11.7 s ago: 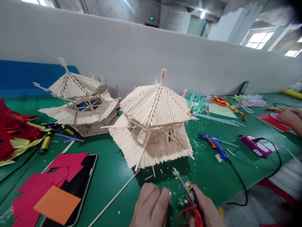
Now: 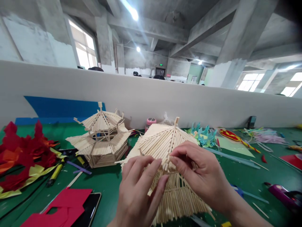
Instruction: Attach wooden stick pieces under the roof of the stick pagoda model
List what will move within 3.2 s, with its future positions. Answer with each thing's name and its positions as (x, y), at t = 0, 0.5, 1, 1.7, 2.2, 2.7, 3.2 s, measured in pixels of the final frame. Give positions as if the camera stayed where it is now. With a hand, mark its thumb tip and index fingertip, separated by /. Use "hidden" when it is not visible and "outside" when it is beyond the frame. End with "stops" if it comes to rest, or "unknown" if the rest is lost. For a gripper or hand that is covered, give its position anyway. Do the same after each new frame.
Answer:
left hand: (159, 177)/(161, 163) (161, 173)/(165, 162) (161, 174)/(165, 163) (165, 164)/(169, 161) (167, 162)/(171, 162) (168, 161)/(171, 161) (168, 163)/(173, 161)
right hand: (175, 162)/(172, 164) (173, 160)/(170, 162) (173, 161)/(170, 163) (172, 161)/(169, 163) (177, 159)/(169, 154) (186, 161)/(178, 156) (241, 218)/(239, 216)

